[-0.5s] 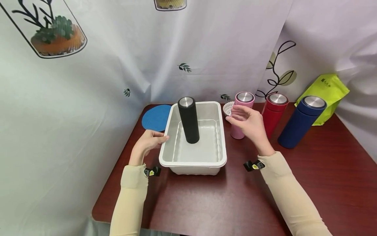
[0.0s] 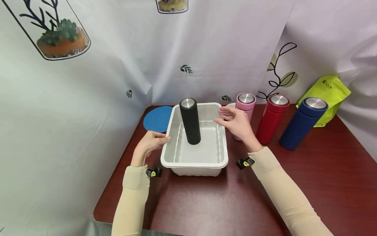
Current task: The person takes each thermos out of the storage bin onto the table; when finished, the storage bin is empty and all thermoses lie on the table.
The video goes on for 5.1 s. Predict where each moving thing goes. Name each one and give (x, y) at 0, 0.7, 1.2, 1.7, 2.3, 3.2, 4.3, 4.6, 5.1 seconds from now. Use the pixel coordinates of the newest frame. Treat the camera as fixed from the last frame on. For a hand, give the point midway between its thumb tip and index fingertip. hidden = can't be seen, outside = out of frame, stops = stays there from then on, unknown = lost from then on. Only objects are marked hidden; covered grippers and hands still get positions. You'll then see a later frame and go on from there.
black thermos with steel top: (190, 122) (190, 122) (190, 122) (190, 122) (190, 122) (190, 121) (191, 123) (193, 120) (201, 115)
right hand: (216, 115) (204, 116) (199, 117) (195, 117) (191, 119) (187, 119) (187, 120) (190, 119) (199, 115)

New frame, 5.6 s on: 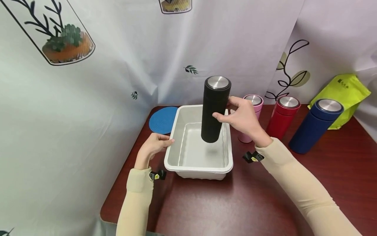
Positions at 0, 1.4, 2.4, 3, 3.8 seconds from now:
black thermos with steel top: (214, 110) (257, 108) (276, 123) (291, 128) (315, 139)
right hand: (214, 108) (259, 105) (280, 124) (296, 129) (320, 140)

